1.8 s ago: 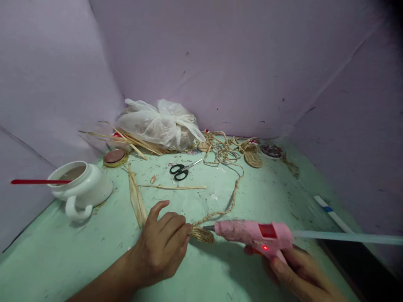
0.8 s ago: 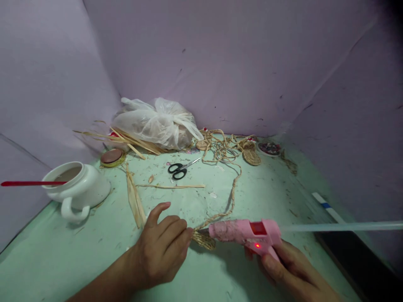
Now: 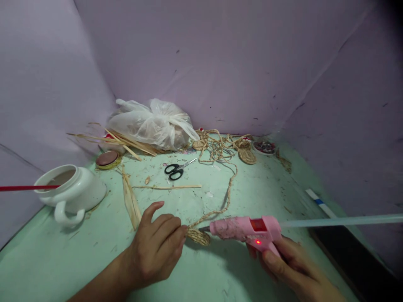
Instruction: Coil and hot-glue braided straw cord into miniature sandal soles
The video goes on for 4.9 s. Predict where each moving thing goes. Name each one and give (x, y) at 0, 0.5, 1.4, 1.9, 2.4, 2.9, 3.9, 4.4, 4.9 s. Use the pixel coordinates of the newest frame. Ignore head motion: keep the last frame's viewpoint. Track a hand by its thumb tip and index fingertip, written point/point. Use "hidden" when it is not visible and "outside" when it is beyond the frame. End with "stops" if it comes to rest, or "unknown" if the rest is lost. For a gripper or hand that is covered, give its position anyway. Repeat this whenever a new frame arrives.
pink hot glue gun: (251, 231) (255, 230) (258, 228) (253, 225) (250, 224) (249, 222) (248, 222) (244, 221) (242, 223)
coiled straw sole with trailing braided cord: (196, 236) (195, 232) (187, 222) (181, 219) (181, 218) (182, 220) (185, 219) stops
left hand: (179, 233)/(187, 232) (179, 231)/(186, 229) (175, 222)/(182, 219) (176, 221)/(177, 214) (177, 222)/(177, 214) (177, 223)/(178, 215) (185, 225)/(176, 221) (186, 225)/(176, 221) (189, 224)/(178, 223)
right hand: (261, 249)/(250, 254) (264, 248)/(258, 258) (271, 246)/(269, 264) (263, 244)/(244, 246) (260, 245)/(243, 245) (259, 241)/(243, 234) (256, 240)/(244, 244) (252, 239)/(247, 251) (250, 242)/(244, 252)

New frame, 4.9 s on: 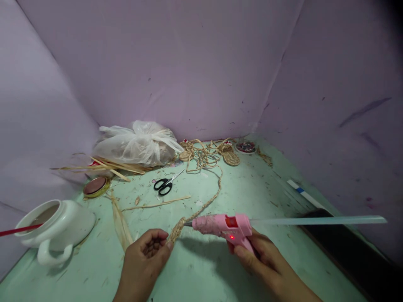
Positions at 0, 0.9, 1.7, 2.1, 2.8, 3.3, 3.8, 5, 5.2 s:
pink hot glue gun: (227, 227) (224, 229) (222, 232) (223, 233) (222, 236) (221, 221) (225, 203) (202, 225) (202, 225)
coiled straw sole with trailing braided cord: (176, 233) (176, 232) (175, 232) (174, 232) (174, 231) (160, 222) (165, 241) (150, 240) (150, 236)
left hand: (177, 239)/(169, 240) (177, 238)/(169, 241) (175, 240)/(169, 241) (176, 238)/(169, 241) (177, 238)/(169, 242) (159, 228)/(153, 230) (146, 252)/(150, 252) (127, 247)/(137, 250) (129, 245)/(136, 246)
right hand: (233, 245)/(233, 257) (230, 246)/(224, 247) (230, 250)/(223, 236) (229, 254)/(222, 238) (228, 254)/(223, 239) (226, 234)/(226, 248) (227, 201)/(226, 202) (195, 213)/(179, 214) (197, 218)/(182, 219)

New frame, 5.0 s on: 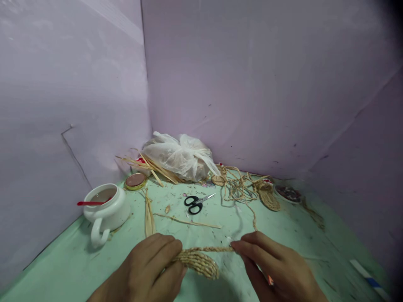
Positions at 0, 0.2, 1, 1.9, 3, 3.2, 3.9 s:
pink hot glue gun: (269, 275) (269, 275) (269, 275) (268, 258) (268, 228) (267, 215) (272, 219)
coiled straw sole with trailing braided cord: (198, 263) (195, 258) (192, 241) (186, 247) hidden hidden outside
left hand: (179, 261)/(185, 269) (178, 259)/(182, 264) (174, 246)/(178, 252) (176, 254)/(179, 263) unknown
right hand: (247, 255)/(229, 248) (246, 261)/(228, 254) (229, 252)/(218, 247) (264, 263)/(262, 250) (277, 245)/(277, 243) (270, 229)/(267, 227) outside

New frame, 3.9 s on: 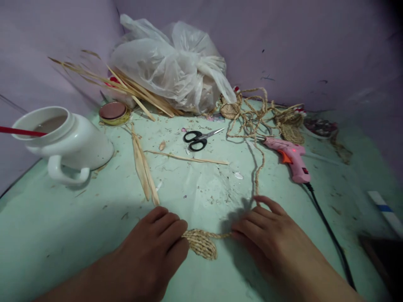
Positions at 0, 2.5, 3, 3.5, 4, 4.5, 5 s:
coiled straw sole with trailing braided cord: (198, 242) (203, 242) (201, 233) (202, 227) (203, 231) (205, 235) (204, 235)
left hand: (175, 242)/(183, 252) (171, 246)/(196, 230) (175, 236)/(194, 226) (183, 236)/(190, 221) (194, 240)/(192, 239) (193, 239)/(191, 241) (195, 239)/(192, 243)
right hand: (238, 228)/(235, 239) (223, 256)/(216, 247) (230, 247)/(216, 241) (237, 243)/(232, 244) (232, 243)/(221, 241) (232, 281)/(211, 277) (223, 288)/(206, 288)

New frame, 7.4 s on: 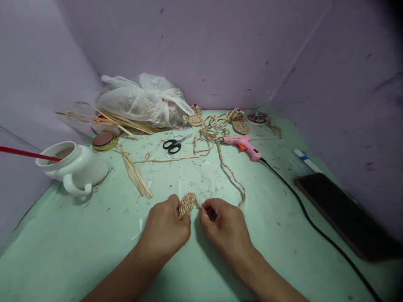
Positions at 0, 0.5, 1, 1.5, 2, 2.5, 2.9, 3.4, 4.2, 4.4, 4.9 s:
coiled straw sole with trailing braided cord: (186, 205) (187, 205) (191, 218) (192, 213) (185, 210) (184, 209) (183, 207) (185, 208) (198, 209) (199, 209) (202, 210)
left hand: (183, 212)/(180, 214) (182, 213)/(180, 214) (175, 218)/(175, 233) (180, 202)/(186, 208) (169, 196)/(177, 195) (181, 207)/(185, 210) (177, 206)/(183, 208) (173, 199)/(180, 198) (186, 212)/(191, 207) (186, 210)/(193, 209) (184, 213)/(194, 195)
right hand: (206, 211)/(200, 215) (200, 216)/(192, 219) (193, 233)/(192, 215) (205, 219)/(189, 209) (190, 215)/(182, 206) (186, 215)/(184, 212) (191, 218)/(183, 219) (192, 221)/(183, 219) (214, 213)/(209, 212) (215, 213)/(208, 213) (216, 194)/(214, 201)

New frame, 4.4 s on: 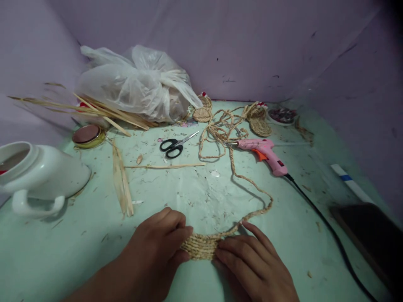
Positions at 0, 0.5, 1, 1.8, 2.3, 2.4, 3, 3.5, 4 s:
coiled straw sole with trailing braided cord: (201, 247) (204, 249) (206, 251) (208, 249) (206, 249) (204, 248) (189, 246) (186, 248) (193, 250)
left hand: (182, 245)/(192, 245) (180, 247)/(196, 225) (180, 247)/(192, 243) (178, 247)/(192, 245) (178, 246)/(194, 242) (177, 246)/(197, 235) (175, 235)/(185, 233) (181, 242)/(178, 256) (183, 259)/(189, 243)
right hand: (223, 258)/(213, 254) (225, 227)/(222, 235) (224, 236)/(250, 250) (242, 244)/(216, 236) (225, 248)/(217, 242) (226, 243)/(214, 236) (201, 256)/(193, 242) (196, 248)/(188, 248) (198, 264)/(196, 248)

